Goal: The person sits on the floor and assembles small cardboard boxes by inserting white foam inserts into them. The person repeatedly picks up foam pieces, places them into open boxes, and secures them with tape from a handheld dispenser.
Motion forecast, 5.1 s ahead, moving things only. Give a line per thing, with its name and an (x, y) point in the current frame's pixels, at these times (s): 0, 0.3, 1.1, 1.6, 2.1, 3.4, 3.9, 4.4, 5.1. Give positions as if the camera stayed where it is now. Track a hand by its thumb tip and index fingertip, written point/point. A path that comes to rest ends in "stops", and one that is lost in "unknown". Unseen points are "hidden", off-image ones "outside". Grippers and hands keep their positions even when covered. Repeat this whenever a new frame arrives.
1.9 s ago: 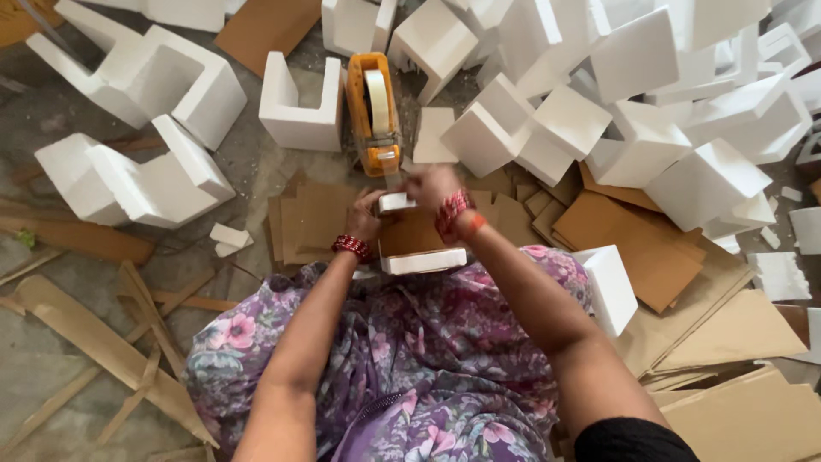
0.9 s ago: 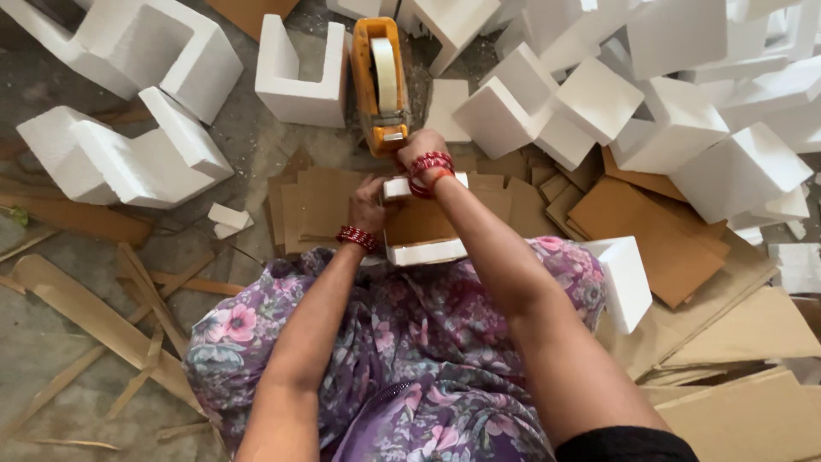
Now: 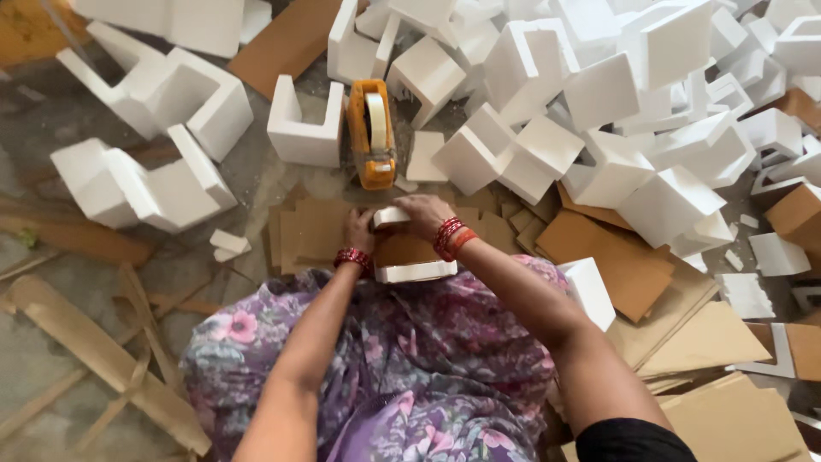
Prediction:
white foam channel wrapped in brown cardboard: (413, 246) (411, 236) (404, 227) (406, 228) (406, 232) (406, 245) (394, 272) (388, 286) (404, 292)
left hand: (388, 228)/(379, 206) (381, 229)/(380, 217) (385, 212)/(384, 191) (388, 218)/(388, 197) (386, 218)/(391, 199) (385, 227)/(382, 207) (390, 290)/(390, 283) (386, 313)/(387, 303) (414, 331)/(413, 320)
right hand: (395, 218)/(396, 198) (432, 226)/(437, 197) (396, 163)/(395, 167) (410, 237)/(411, 230) (388, 233)/(389, 224) (386, 191)/(395, 189) (380, 225)/(382, 210) (368, 232)/(375, 208) (401, 264)/(398, 243)

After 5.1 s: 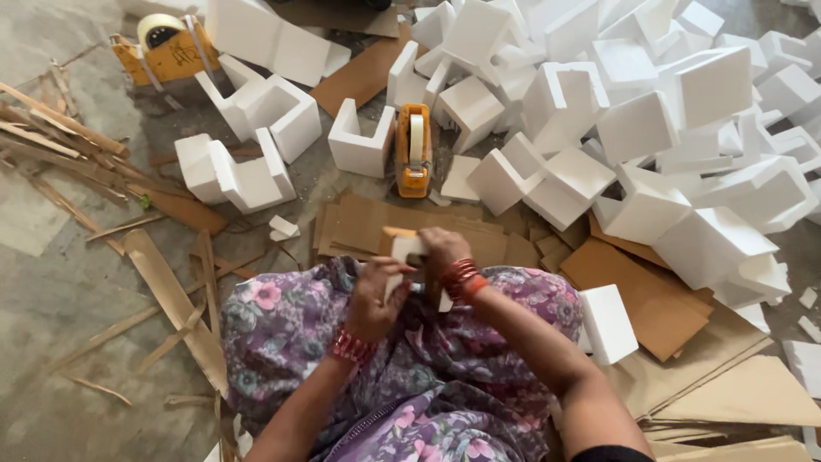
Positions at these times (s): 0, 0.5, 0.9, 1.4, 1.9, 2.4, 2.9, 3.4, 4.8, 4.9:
white U-shaped foam insert: (505, 173) (505, 173) (505, 173) (505, 173) (505, 173) (505, 173) (505, 173) (505, 173) (544, 178) (506, 196)
long tan cardboard strip: (400, 227) (400, 227) (400, 227) (400, 227) (400, 227) (400, 227) (400, 227) (400, 227) (424, 202) (422, 211)
left hand: (408, 281)/(408, 269) (435, 424)/(400, 361) outside outside/(368, 459) (376, 459)/(356, 444) (374, 413)/(364, 398) (368, 239)/(365, 221) (354, 212)/(354, 202) (371, 253)/(375, 199) (367, 256)/(374, 205)
right hand: (420, 251)/(420, 232) (649, 242)/(653, 230) (695, 255)/(703, 242) (709, 293)/(717, 279) (730, 327)/(742, 314) (719, 289)/(733, 275) (693, 217)/(709, 199) (505, 176)/(518, 145) (526, 216)/(557, 219) (481, 221)/(506, 223)

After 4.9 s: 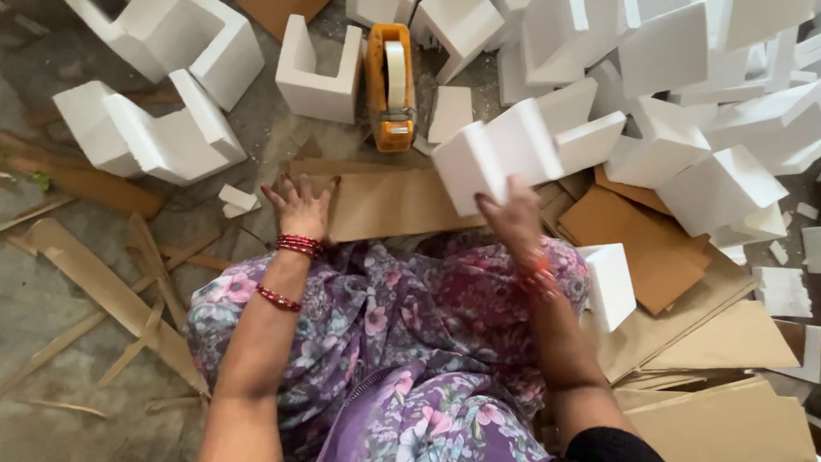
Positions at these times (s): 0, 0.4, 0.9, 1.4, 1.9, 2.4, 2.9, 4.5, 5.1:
white U-shaped foam insert: (496, 157) (454, 182) (391, 196) (397, 197) (392, 198) (395, 194) (388, 201) (428, 188) (424, 190)
long tan cardboard strip: (400, 203) (371, 211) (344, 203) (404, 210) (442, 206) (435, 205) (376, 235) (435, 225) hidden
left hand: (337, 241)/(335, 178) (302, 205)/(281, 183) (308, 188)/(302, 172) (368, 193)/(352, 173) (367, 196)/(347, 172) (371, 196)/(347, 174) (351, 223)/(336, 211) (387, 237)/(400, 188) (384, 239)/(397, 187)
right hand: (470, 195)/(497, 191) (415, 196)/(438, 175) (349, 223)/(371, 183) (353, 218)/(359, 188) (467, 199)/(481, 198) (436, 180)/(438, 183) (424, 189)/(406, 157) (576, 180)/(570, 168) (662, 250)/(665, 238)

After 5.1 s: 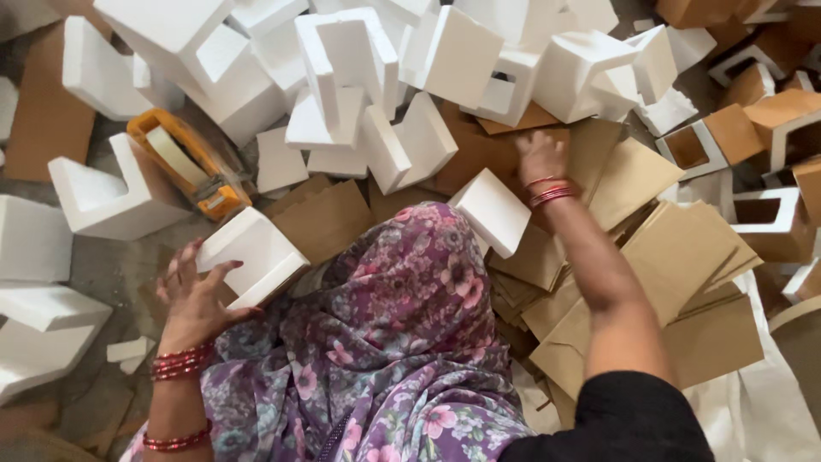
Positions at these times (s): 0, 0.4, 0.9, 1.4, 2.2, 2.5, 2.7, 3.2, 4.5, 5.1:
white U-shaped foam insert: (251, 258) (238, 267) (226, 300) (223, 306) (263, 265) (256, 267) (256, 266) (252, 268) (242, 276) (244, 276)
long tan cardboard strip: hidden hidden hidden (285, 328) (305, 319) (297, 322) (298, 320) (294, 325) (281, 337) (280, 340)
orange-brown cardboard sheet: (494, 154) (429, 78) (253, 247) (248, 250) (271, 263) (265, 265) (264, 265) (261, 268) (253, 270) (255, 273)
left hand: (259, 318)/(237, 264) (251, 326)/(226, 278) (252, 314)/(215, 262) (211, 270)/(187, 271) (203, 278)/(193, 273) (207, 262)/(191, 272) (203, 261)/(182, 256) (208, 260)/(187, 249) (225, 258)/(208, 238) (218, 262)/(214, 242)
right hand: (526, 148)/(522, 136) (473, 91)/(460, 71) (265, 252)/(261, 237) (261, 242)/(259, 238) (278, 243)/(276, 238) (262, 233)/(258, 235) (268, 247)/(265, 240) (264, 242)/(269, 235) (204, 192)/(218, 192) (274, 260)/(277, 261)

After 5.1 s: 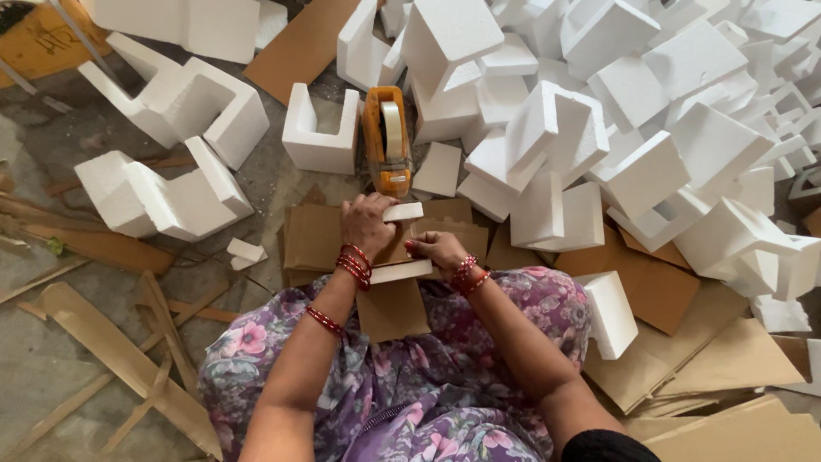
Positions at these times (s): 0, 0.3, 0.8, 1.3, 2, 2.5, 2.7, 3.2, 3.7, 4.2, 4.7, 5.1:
white U-shaped foam insert: (398, 243) (398, 243) (397, 258) (398, 252) (397, 248) (401, 248) (391, 245) (424, 237) (420, 238) (423, 244) stops
long tan cardboard strip: (393, 309) (392, 310) (389, 320) (390, 315) (387, 310) (392, 313) (390, 311) (409, 301) (403, 301) (405, 306) stops
orange-brown cardboard sheet: (398, 245) (399, 245) (399, 258) (401, 251) (399, 248) (399, 249) (389, 245) (417, 236) (403, 240) (413, 245) stops
left hand: (388, 221)/(396, 204) (387, 225)/(395, 206) (384, 232)/(394, 215) (387, 229)/(392, 213) (386, 230)/(393, 213) (382, 227)/(389, 211) (364, 226)/(369, 206) (394, 213)/(394, 194) (391, 219)/(405, 198) (401, 231)/(413, 207) (400, 227)/(399, 213) (404, 229)/(402, 213)
right hand: (411, 244)/(410, 245) (403, 220)/(415, 209) (416, 184)/(418, 191) (396, 186)/(396, 191) (397, 211)/(398, 208) (403, 222)/(414, 194) (400, 226)/(414, 202) (406, 159)/(413, 168) (416, 232)/(413, 238) (415, 239)/(408, 230) (416, 197)/(420, 199) (407, 178)/(411, 191)

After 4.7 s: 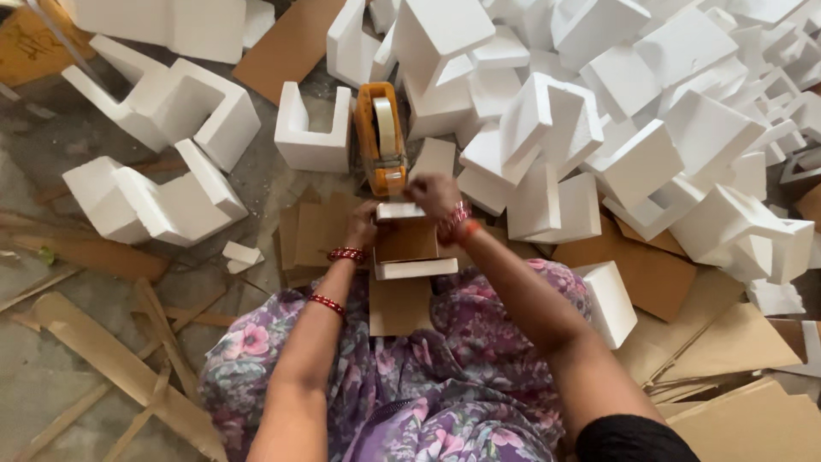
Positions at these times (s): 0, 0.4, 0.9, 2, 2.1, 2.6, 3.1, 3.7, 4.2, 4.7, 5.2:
white U-shaped foam insert: (413, 241) (413, 243) (410, 243) (410, 248) (408, 248) (397, 237) (382, 245) (374, 236) (383, 228) (387, 245) (386, 239)
long tan cardboard strip: (400, 305) (400, 307) (398, 305) (398, 312) (395, 313) (389, 300) (349, 259) (367, 195) (377, 186) hidden hidden
orange-brown cardboard sheet: (408, 241) (407, 243) (405, 243) (403, 247) (404, 248) (391, 236) (382, 249) (373, 238) (382, 230) (387, 245) (386, 239)
left hand: (390, 224)/(388, 210) (393, 226)/(391, 210) (394, 226)/(391, 209) (392, 234)/(385, 212) (388, 234)/(381, 212) (360, 260)/(347, 258) (363, 263)/(332, 224) (343, 215)/(359, 192) (356, 221)/(357, 192) (366, 219)/(378, 200) (359, 214)/(374, 200)
right hand: (403, 193)/(408, 194) (394, 174)/(398, 187) (387, 180)/(393, 187) (402, 192)/(405, 190) (393, 209)/(392, 193) (392, 218)/(394, 204) (393, 232)/(421, 245) (391, 210)/(393, 190) (397, 212)/(399, 197) (412, 178)/(408, 167) (401, 176)/(404, 182)

